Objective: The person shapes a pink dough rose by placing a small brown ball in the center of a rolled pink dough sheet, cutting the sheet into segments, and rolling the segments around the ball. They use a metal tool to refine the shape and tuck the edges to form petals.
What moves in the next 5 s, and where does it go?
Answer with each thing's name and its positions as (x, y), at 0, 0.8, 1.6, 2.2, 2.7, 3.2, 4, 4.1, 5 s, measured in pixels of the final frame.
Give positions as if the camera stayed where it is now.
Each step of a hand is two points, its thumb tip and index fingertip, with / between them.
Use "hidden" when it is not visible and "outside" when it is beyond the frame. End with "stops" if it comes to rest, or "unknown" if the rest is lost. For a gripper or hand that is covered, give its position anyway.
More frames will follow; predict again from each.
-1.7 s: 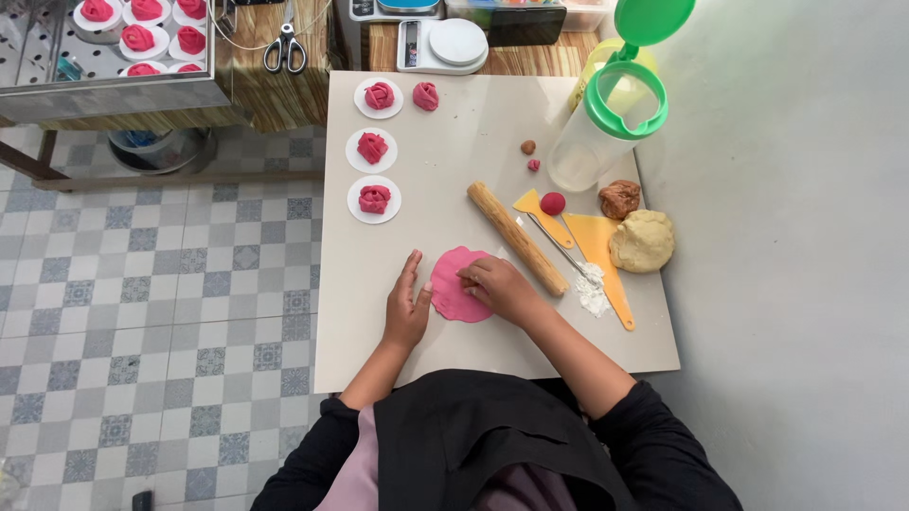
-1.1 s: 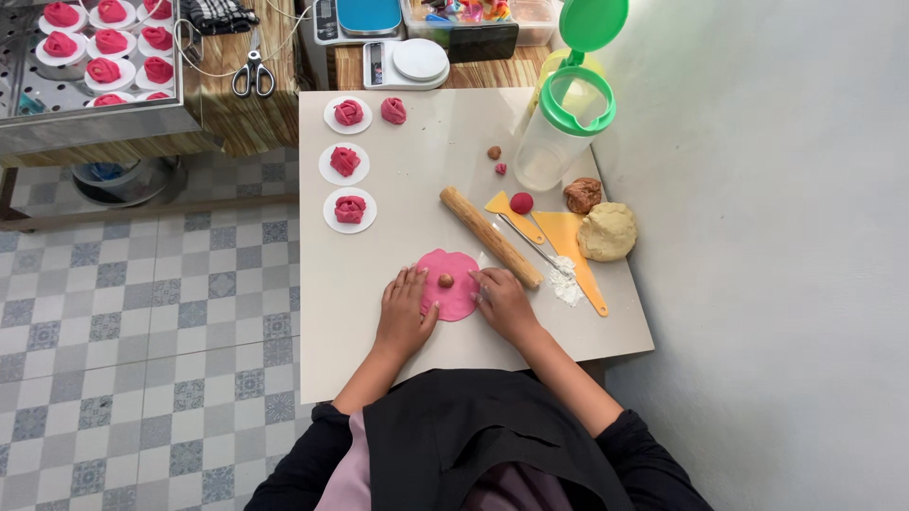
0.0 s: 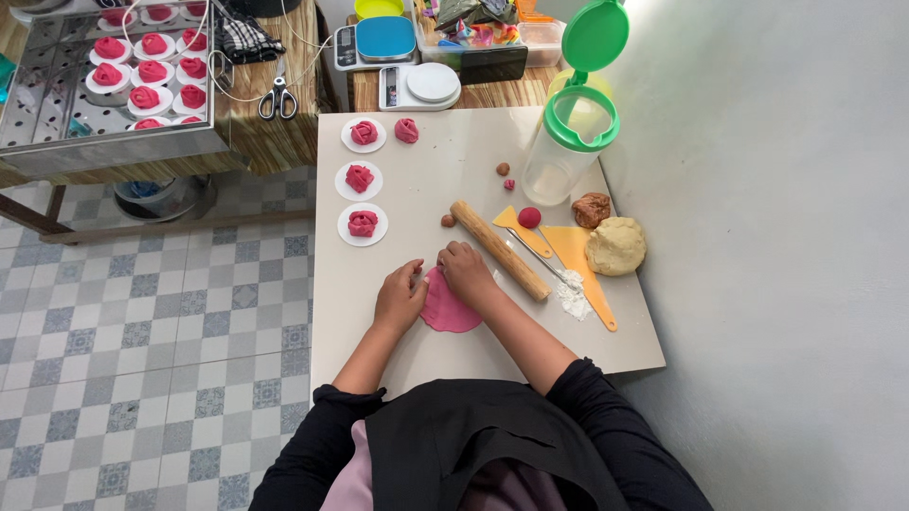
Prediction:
pink dough sheet: (450, 299) (452, 258) (448, 294) stops
small brown dough ball: (447, 220) (447, 220) (447, 220) (439, 225) (441, 287) stops
small yellow plastic scraper: (518, 229) (518, 229) (518, 229) (518, 229) (518, 229) (518, 229) (518, 229) (521, 229) (464, 280)
left hand: (425, 279)/(422, 260) (446, 264)/(447, 260) (441, 305)/(434, 280) (434, 276)/(426, 269) (424, 269)/(420, 258) (426, 276)/(427, 261) (423, 274)/(425, 262) (422, 275)/(423, 262) (431, 277)/(422, 264)
right hand: (443, 265)/(444, 263) (466, 241)/(467, 246) (462, 294)/(460, 279) (445, 235)/(440, 229) (441, 294)/(436, 278) (458, 285)/(453, 271) (536, 246)/(545, 239) (533, 247)/(544, 239) (463, 282)/(453, 282)

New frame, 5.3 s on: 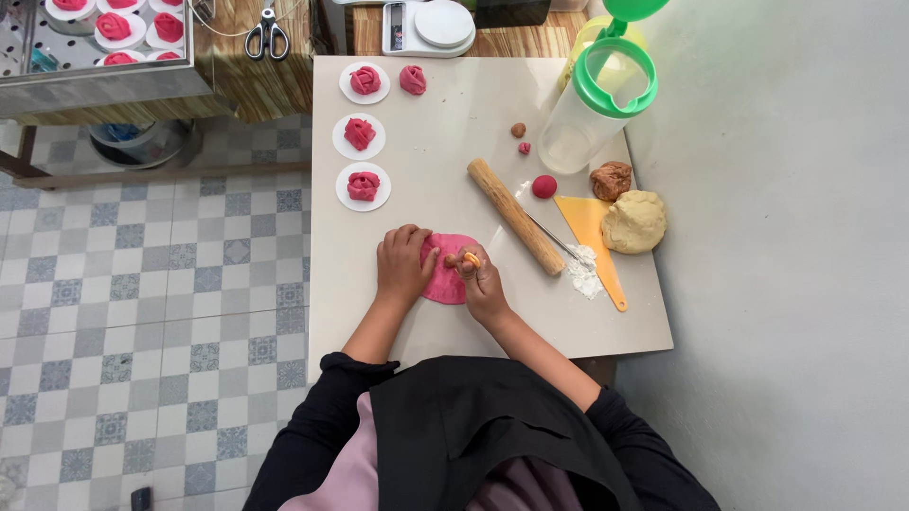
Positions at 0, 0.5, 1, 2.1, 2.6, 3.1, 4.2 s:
small yellow plastic scraper: (470, 261) (480, 275) (515, 279) (482, 243) (507, 225) (459, 231) (458, 207)
left hand: (434, 248)/(428, 236) (434, 249)/(427, 236) (433, 250)/(427, 238) (431, 252)/(426, 239) (429, 250)/(425, 238) (426, 248)/(425, 237) (448, 276)/(440, 263)
right hand: (466, 262)/(455, 261) (475, 274)/(468, 278) (526, 270)/(506, 280) (479, 223)/(475, 251) (486, 212)/(494, 234) (462, 195)/(460, 221) (450, 189)/(450, 214)

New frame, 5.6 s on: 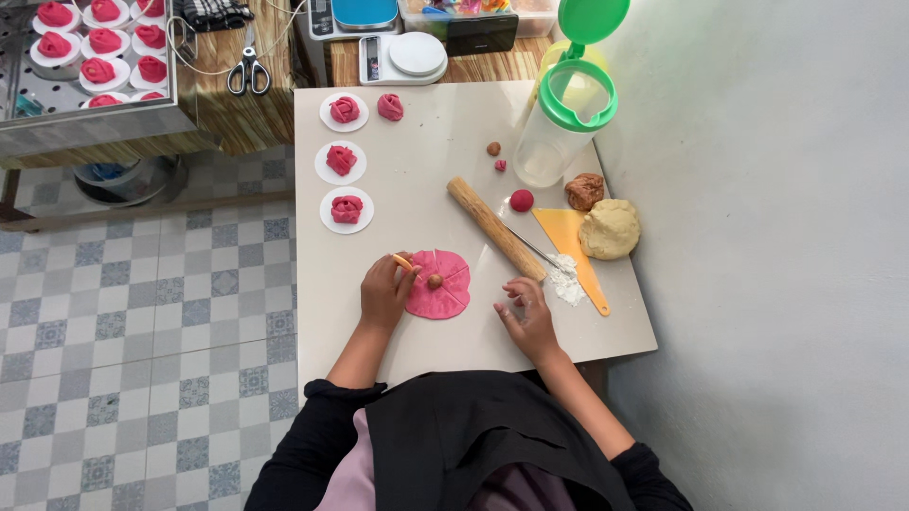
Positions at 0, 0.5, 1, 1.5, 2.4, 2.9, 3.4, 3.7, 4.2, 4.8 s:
small yellow plastic scraper: (405, 264) (412, 268) (418, 271) (403, 262) (408, 275) (424, 277) (432, 288) (427, 294) (414, 308) (390, 265)
left hand: (420, 269)/(410, 259) (421, 271)/(415, 266) (426, 273)/(419, 274) (409, 265)/(399, 268) (419, 286)/(411, 291) (430, 286)/(426, 294) (432, 297)/(430, 293) (429, 303)/(424, 299) (418, 315)/(413, 315) (389, 289)/(365, 249)

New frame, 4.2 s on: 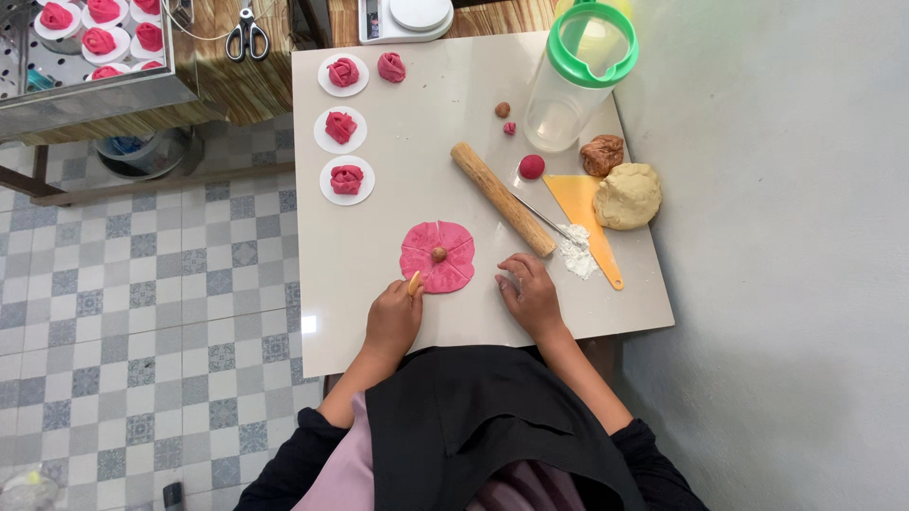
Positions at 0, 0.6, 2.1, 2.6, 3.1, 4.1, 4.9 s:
small yellow plastic scraper: (415, 284) (386, 240) (404, 215) stops
left hand: (421, 290)/(415, 290) (387, 264)/(363, 224) (407, 230)/(416, 219) (453, 243)/(462, 221) (438, 237)/(442, 233) (424, 263)/(427, 257) (424, 283)/(432, 263)
right hand: (500, 276)/(502, 268) (499, 278)/(502, 269) (464, 236)/(465, 238) (459, 228)/(457, 228) (459, 253)/(459, 240) (447, 241)/(440, 233) (452, 259)/(448, 250)

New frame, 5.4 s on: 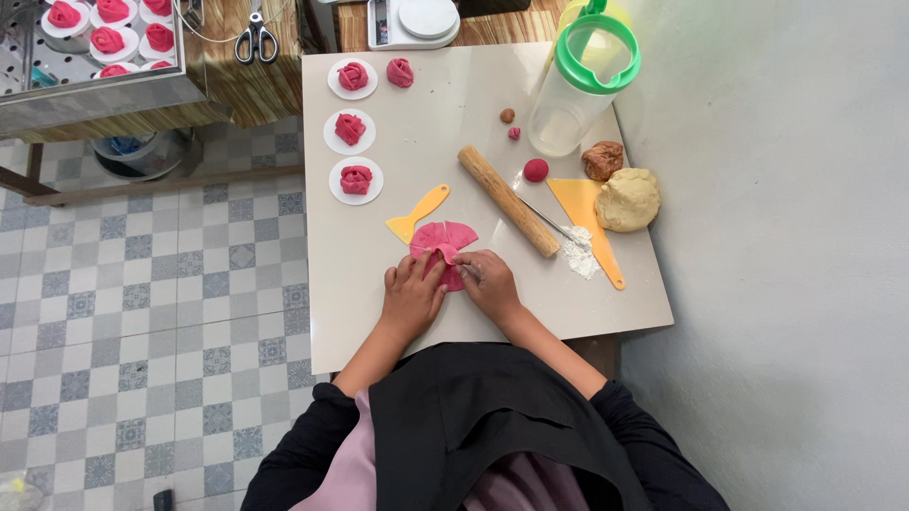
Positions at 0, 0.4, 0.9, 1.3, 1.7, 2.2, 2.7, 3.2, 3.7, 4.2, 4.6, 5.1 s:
thin metal tool: (547, 221) (547, 221) (547, 221) (547, 221) (546, 219) (548, 193) (584, 186) (510, 236) (493, 245) (497, 247) (498, 254) (480, 261)
right hand: (458, 266)/(454, 260) (455, 272)/(450, 262) (449, 287)/(443, 263) (470, 275)/(465, 262) (556, 226)/(557, 223) (558, 207)/(564, 209) (572, 188)/(571, 190) (484, 238)/(491, 239) (469, 249)/(475, 248) (474, 248)/(478, 249) (470, 251)/(475, 254) (463, 260)/(467, 263)

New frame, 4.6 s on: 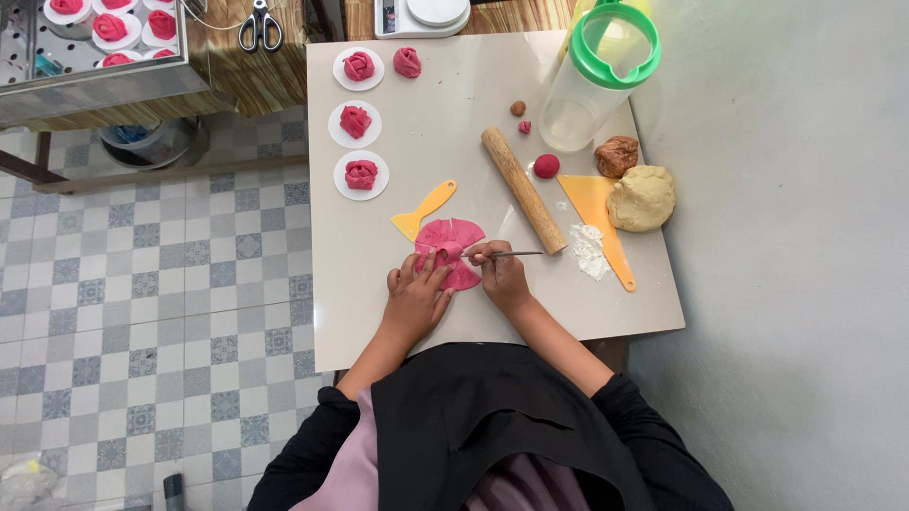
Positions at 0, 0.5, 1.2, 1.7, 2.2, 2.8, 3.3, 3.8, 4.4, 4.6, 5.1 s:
thin metal tool: (506, 254) (488, 261) (488, 263) (483, 273) (493, 253) (471, 240) (448, 232) (449, 226) (449, 218) (451, 218) (460, 215)
left hand: (452, 290)/(449, 268) (451, 289)/(449, 268) (450, 288)/(450, 269) (450, 287)/(444, 261) (441, 284)/(434, 248) stops
right hand: (478, 251)/(482, 254) (469, 259)/(474, 263) (466, 264)/(472, 266) (462, 270)/(468, 274) (467, 255)/(470, 259) (450, 246)/(453, 249) (445, 245)/(439, 245) (451, 238)/(438, 236) (448, 232)/(438, 232) (450, 231)/(438, 234) (460, 230)/(448, 232)

